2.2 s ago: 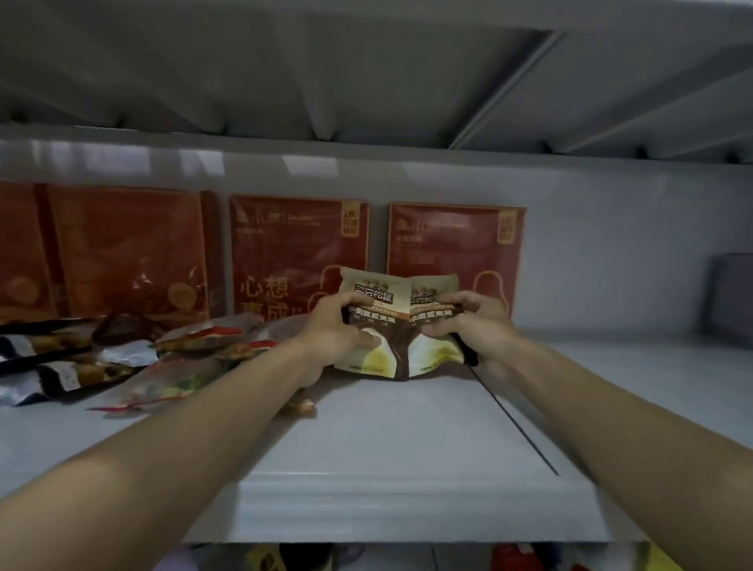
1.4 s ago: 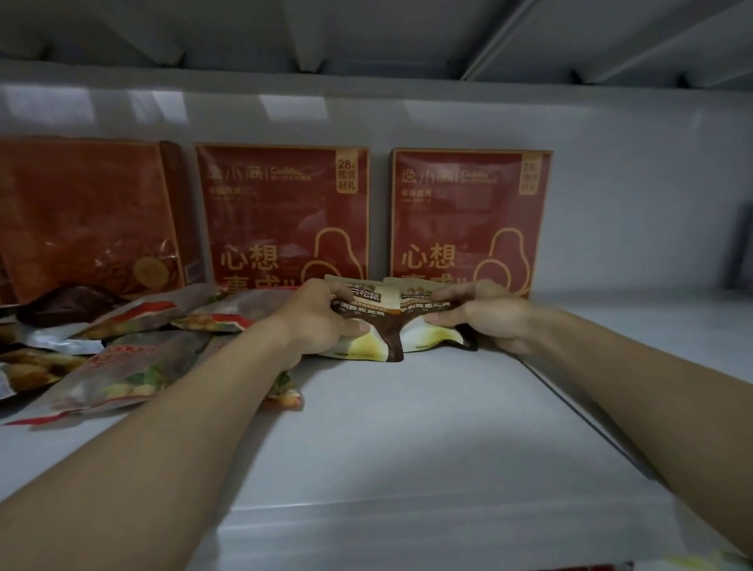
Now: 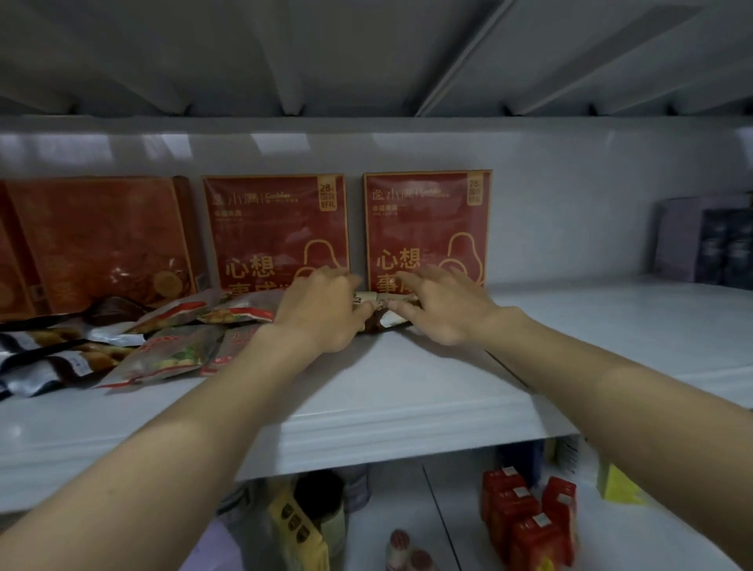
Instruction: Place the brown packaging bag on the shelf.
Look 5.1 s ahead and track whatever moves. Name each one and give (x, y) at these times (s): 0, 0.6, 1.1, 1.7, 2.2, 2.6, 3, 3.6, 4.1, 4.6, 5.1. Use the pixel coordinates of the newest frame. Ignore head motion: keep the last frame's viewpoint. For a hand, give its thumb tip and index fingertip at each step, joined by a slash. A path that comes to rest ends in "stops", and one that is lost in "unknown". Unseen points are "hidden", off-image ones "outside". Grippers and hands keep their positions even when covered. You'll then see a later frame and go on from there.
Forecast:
brown and cream snack bag: (365, 312) (338, 318) stops
left hand: (374, 297)/(359, 275) (532, 337)/(512, 287) outside unknown
right hand: (391, 297)/(401, 274) (580, 330)/(597, 291) outside unknown

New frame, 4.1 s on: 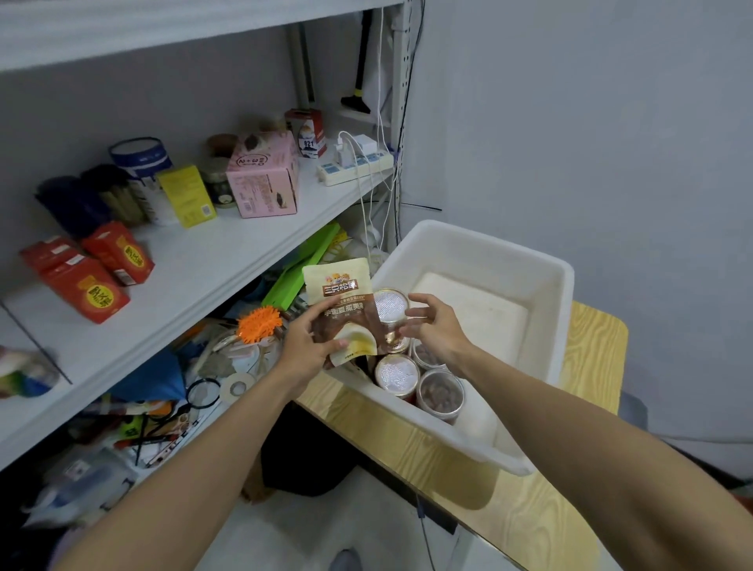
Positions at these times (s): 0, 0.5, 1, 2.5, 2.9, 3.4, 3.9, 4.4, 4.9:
brown and cream snack bag: (345, 310) (317, 319) (303, 318) (325, 307) (327, 317) (219, 302) outside outside outside
brown and cream snack bag: hidden hidden hidden (393, 305) (394, 309) (305, 273) (16, 161) outside outside
left hand: (349, 346)/(342, 297) (319, 353)/(309, 307) (307, 352)/(295, 307) (327, 342)/(320, 290) (331, 354)/(321, 302) (228, 345)/(201, 281) outside outside outside
right hand: (402, 334)/(407, 299) (371, 355)/(376, 326) (356, 359)/(369, 339) (417, 281)/(417, 275) (399, 302)/(405, 283) (305, 261)/(307, 244) outside outside outside

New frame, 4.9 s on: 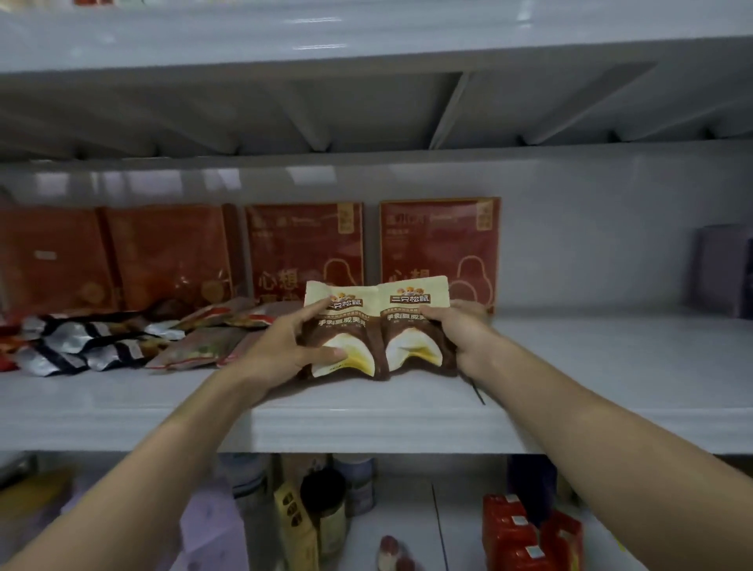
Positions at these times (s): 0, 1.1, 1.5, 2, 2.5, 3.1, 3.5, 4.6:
brown and cream snack bag: (344, 331) (346, 350) (348, 349) (358, 347) stops
brown and cream snack bag: (416, 326) (413, 338) (414, 338) (400, 340) (418, 346) stops
left hand: (346, 355)/(337, 297) (344, 360)/(333, 308) (348, 351)/(339, 312) (355, 347)/(352, 322) (432, 387)/(424, 333) outside unknown
right hand: (417, 313)/(418, 310) (407, 321)/(420, 316) (414, 320)/(430, 312) (398, 336)/(413, 321) (474, 393)/(510, 343) outside unknown

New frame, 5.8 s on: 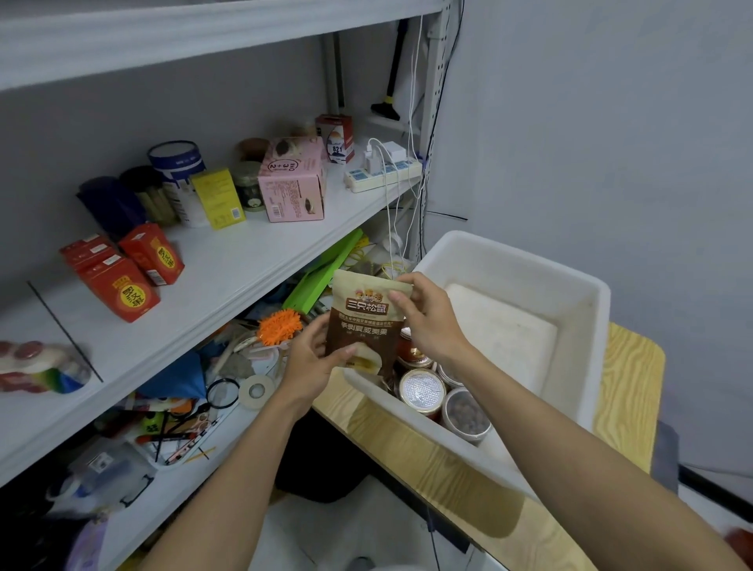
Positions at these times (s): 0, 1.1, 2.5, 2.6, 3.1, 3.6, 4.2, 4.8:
brown and cream snack bag: (365, 324) (329, 341) (161, 194) (86, 175) outside hidden outside outside
brown and cream snack bag: hidden (381, 352) (248, 190) (171, 161) hidden hidden outside outside
left hand: (359, 348)/(343, 315) (325, 368)/(309, 342) (154, 239)/(50, 160) (79, 222)/outside unknown
right hand: (391, 290)/(389, 285) (385, 373)/(383, 384) (284, 118)/(263, 135) (227, 85)/(204, 108) outside outside outside outside

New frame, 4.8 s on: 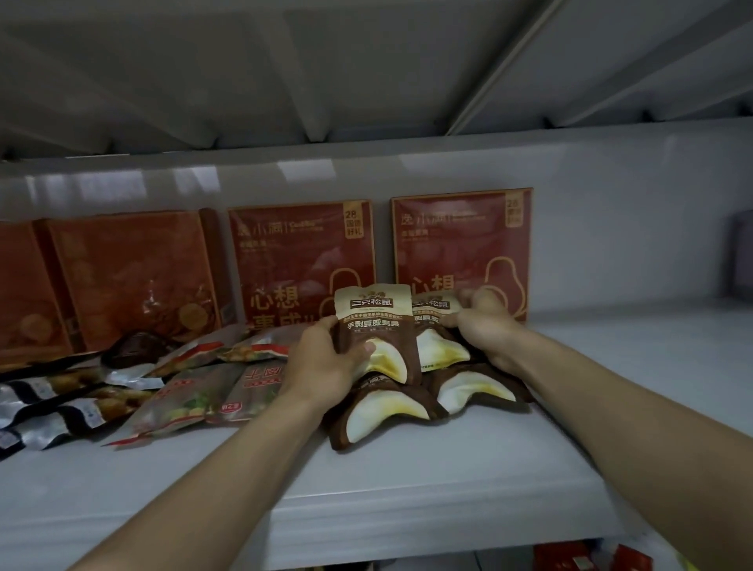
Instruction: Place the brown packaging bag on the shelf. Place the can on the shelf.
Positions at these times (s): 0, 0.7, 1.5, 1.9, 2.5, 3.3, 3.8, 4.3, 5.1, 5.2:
brown and cream snack bag: (376, 333) (380, 340) (365, 364) (365, 364) hidden hidden hidden hidden hidden hidden
brown and cream snack bag: (439, 333) (434, 340) (488, 394) (488, 394) hidden hidden hidden hidden hidden hidden
left hand: (377, 341)/(359, 324) (377, 341)/(362, 322) (494, 377)/(460, 308) (749, 540)/(682, 419) unknown
right hand: (444, 322)/(438, 308) (434, 324)/(438, 295) (510, 359)/(516, 305) outside unknown

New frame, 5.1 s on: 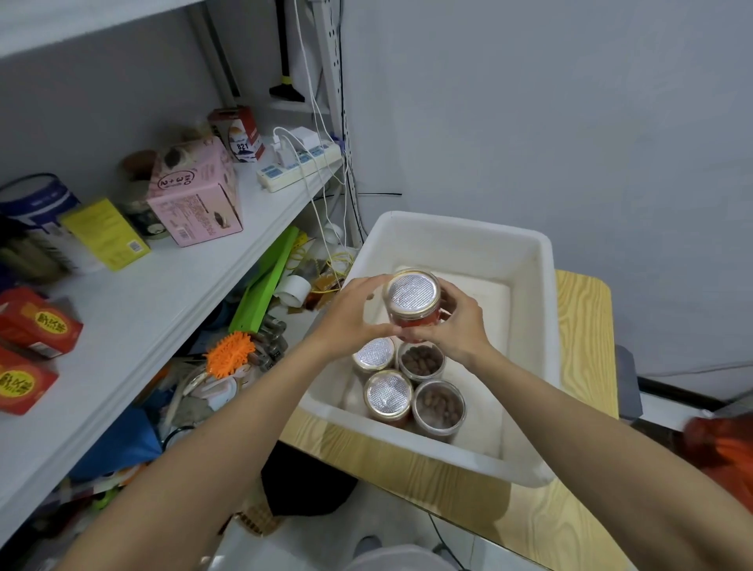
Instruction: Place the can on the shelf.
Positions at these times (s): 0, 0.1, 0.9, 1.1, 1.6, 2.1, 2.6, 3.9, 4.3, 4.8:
red-label can with silver lid: (413, 301) (421, 299) (434, 300) (435, 301) (434, 297) (427, 266) (338, 209) outside outside outside
red-label can with silver lid: (374, 357) (374, 357) (379, 354) (379, 354) (381, 343) (372, 311) (276, 278) hidden outside outside
left hand: (401, 330)/(390, 275) (391, 340)/(383, 284) (391, 364)/(379, 328) (390, 365)/(381, 329) (398, 357)/(382, 318) (389, 317)/(373, 279) (289, 269)/(283, 236) unknown
right hand: (398, 333)/(418, 280) (406, 330)/(428, 281) (419, 324)/(438, 284) (420, 324)/(437, 286) (416, 318)/(438, 282) (413, 294)/(432, 246) (315, 237)/(343, 181) unknown

